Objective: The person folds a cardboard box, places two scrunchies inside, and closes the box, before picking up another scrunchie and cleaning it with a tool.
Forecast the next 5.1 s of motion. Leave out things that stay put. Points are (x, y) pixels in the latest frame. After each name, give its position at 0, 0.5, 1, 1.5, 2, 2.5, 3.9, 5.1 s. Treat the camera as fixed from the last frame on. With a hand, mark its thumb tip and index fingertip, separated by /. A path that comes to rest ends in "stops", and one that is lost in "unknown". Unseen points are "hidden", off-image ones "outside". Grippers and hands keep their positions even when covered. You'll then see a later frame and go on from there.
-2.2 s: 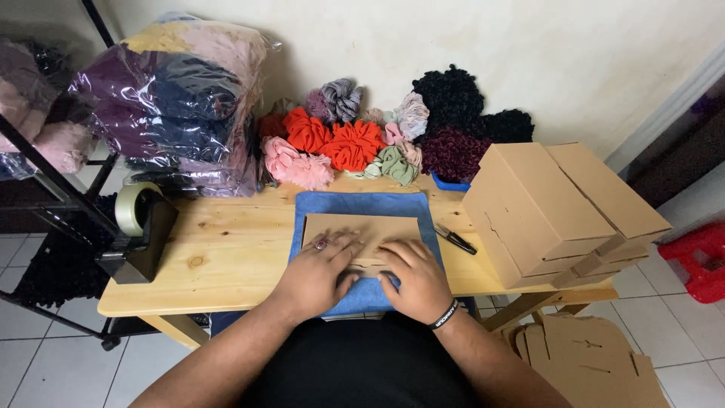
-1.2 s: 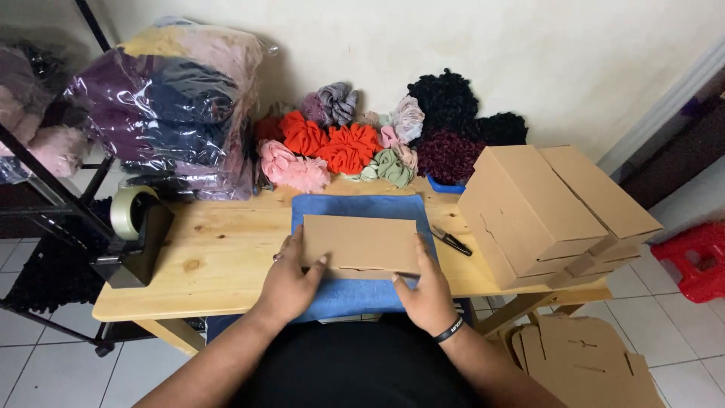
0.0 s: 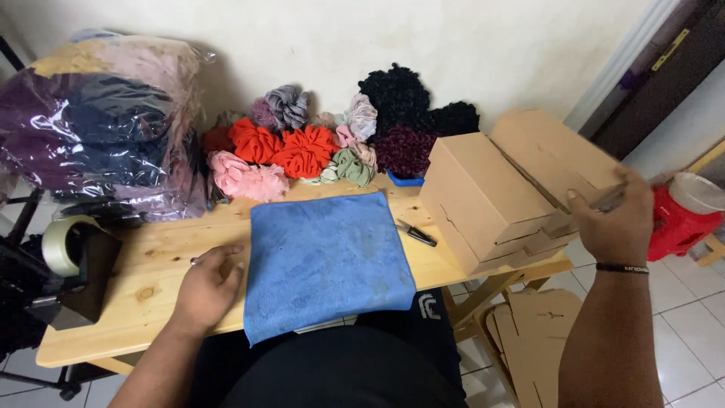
brown cardboard box: (489, 187) (489, 187) (468, 172) (469, 176) (465, 175) (486, 183) (492, 189) (492, 189)
left hand: (238, 267)/(240, 250) (244, 266)/(245, 250) (247, 241)/(248, 232) (251, 244)/(252, 236) (253, 246)/(252, 237) (252, 246)/(251, 238) (249, 247)/(250, 238) (294, 243)/(290, 216)
right hand: (577, 197)/(621, 169) (530, 221)/(532, 209) (407, 219)/(419, 204) (479, 210)/(492, 195) (478, 215)/(500, 189) (490, 222)/(522, 203) (609, 226)/(625, 214) (341, 237)/(346, 211)

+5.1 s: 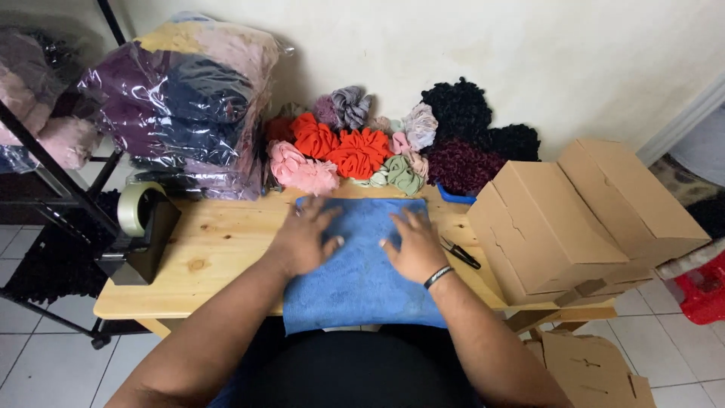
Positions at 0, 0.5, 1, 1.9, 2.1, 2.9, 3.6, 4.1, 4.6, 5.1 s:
large orange scrunchie: (361, 153) (361, 153) (361, 153) (361, 153) (361, 153) (361, 153) (361, 153) (369, 153) (365, 132) (363, 185)
left hand: (339, 241)/(339, 214) (373, 269)/(368, 238) (348, 282)/(337, 245) (365, 283)/(356, 246) (362, 286)/(351, 250) (367, 276)/(353, 242) (354, 180)/(353, 158) (355, 164)/(356, 160) (341, 134)/(341, 133) (383, 143)/(385, 129)
right hand: (384, 243)/(392, 218) (377, 256)/(384, 228) (377, 254)/(386, 227) (376, 255)/(386, 227) (382, 255)/(392, 223) (380, 269)/(389, 240) (457, 253)/(454, 235) (457, 258)/(451, 256) (456, 258)/(452, 256) (453, 262)/(449, 261)

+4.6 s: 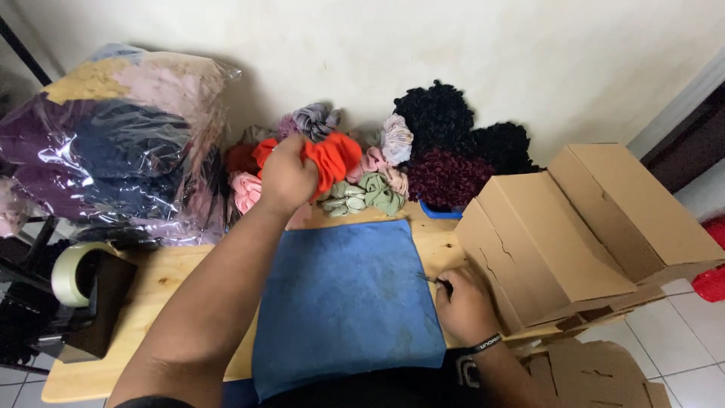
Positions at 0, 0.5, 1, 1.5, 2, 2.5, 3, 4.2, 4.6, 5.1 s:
large orange scrunchie: (330, 161) (333, 219) stops
beige scrunchie: (354, 144) (354, 144) (356, 153) (357, 148) (320, 260) (321, 282) (349, 221) hidden (338, 174) (338, 174)
pale mint scrunchie: (371, 143) (371, 143) (371, 143) (371, 143) (371, 143) (371, 143) (371, 143) hidden (378, 134) (378, 120)
pale lavender patterned scrunchie: (397, 139) (397, 139) (397, 139) (397, 139) (397, 139) (397, 139) (397, 139) (397, 139) (397, 139) (403, 158)
left hand: (304, 165)/(304, 163) (355, 165)/(357, 147) (357, 169)/(353, 158) (361, 149)/(358, 146) (318, 253)/(314, 244) (316, 263)/(314, 248) (336, 246)/(336, 205) (363, 160)/(364, 153) (378, 155)/(382, 147) (367, 139)/(369, 130)

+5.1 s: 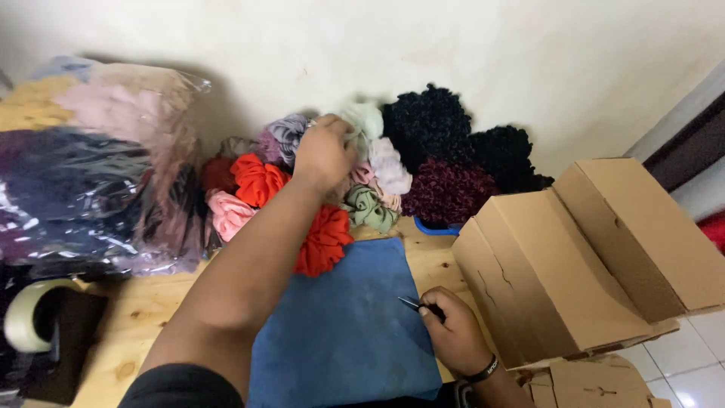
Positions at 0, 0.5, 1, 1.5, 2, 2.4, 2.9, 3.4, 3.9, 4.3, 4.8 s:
black thread snips: (425, 307) (423, 285) (382, 298) (366, 306) (362, 319) (361, 317) (363, 313) (366, 310) (338, 354) (340, 354) (342, 338)
pale mint scrunchie: (361, 122) (308, 305) (320, 346) (311, 340) (324, 347) (320, 354) (327, 363) (325, 369) (309, 352) (314, 356) (313, 380)
pale lavender patterned scrunchie: (389, 167) (374, 297) (365, 288) (375, 250) stops
left hand: (348, 145)/(351, 135) (298, 297)/(295, 275) (321, 337)/(309, 312) (309, 332)/(303, 299) (309, 323)/(319, 299) (328, 344)/(323, 313) (328, 359)/(329, 311) (319, 341)/(337, 334) (318, 359)/(326, 308) (320, 349)/(333, 310) (322, 363)/(336, 313)
right hand: (424, 306)/(422, 311) (421, 290)/(416, 290) (376, 308)/(382, 286) (348, 311)/(355, 290) (351, 312)/(345, 301) (348, 322)/(347, 297) (343, 315)/(353, 319) (355, 307)/(360, 303) (327, 350)/(315, 334) (330, 356)/(326, 359) (344, 342)/(330, 323)

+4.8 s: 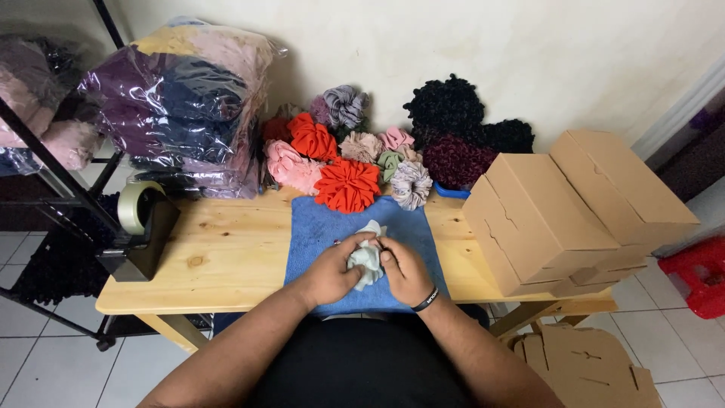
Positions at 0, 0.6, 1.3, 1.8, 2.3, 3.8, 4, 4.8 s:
black thread snips: (382, 247) (378, 251) (382, 252) (378, 265) (383, 252) (384, 263) (385, 261) (392, 258)
left hand: (363, 267)/(376, 231) (363, 261)/(375, 228) (368, 275)/(373, 227) (367, 275)/(371, 224) (365, 275)/(376, 233) (365, 273)/(376, 232) (368, 280)/(379, 237) (374, 281)/(377, 236)
right hand: (384, 246)/(372, 238) (380, 251)/(371, 241) (379, 248)/(371, 237) (371, 264)/(363, 251) (378, 249)/(369, 239) (368, 268)/(370, 252) (375, 260)/(376, 254) (380, 260)/(380, 244)

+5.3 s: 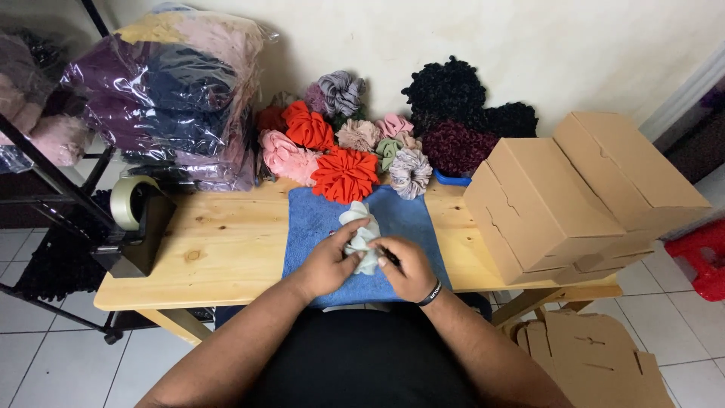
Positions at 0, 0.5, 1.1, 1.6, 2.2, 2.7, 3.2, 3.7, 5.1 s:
black thread snips: (387, 254) (385, 257) (384, 255) (395, 244) (399, 243) (374, 253) (388, 242) (391, 250) (394, 238)
pale mint scrunchie: (360, 237) (362, 239) (365, 245) (370, 249) (370, 252) (363, 245) (364, 246) stops
left hand: (362, 254)/(370, 220) (364, 253)/(369, 246) (366, 262)/(362, 221) (368, 266)/(365, 237) (369, 255)/(371, 256) (363, 251)/(368, 227) (362, 255)/(359, 215) (361, 253)/(366, 235) (365, 254)/(359, 246)
right hand: (379, 254)/(368, 242) (374, 255)/(368, 244) (374, 253)/(368, 244) (381, 242)/(386, 240) (391, 236)/(390, 240) (377, 252)/(360, 236) (388, 239)/(378, 231) (384, 248)/(374, 233) (396, 238)/(387, 221)

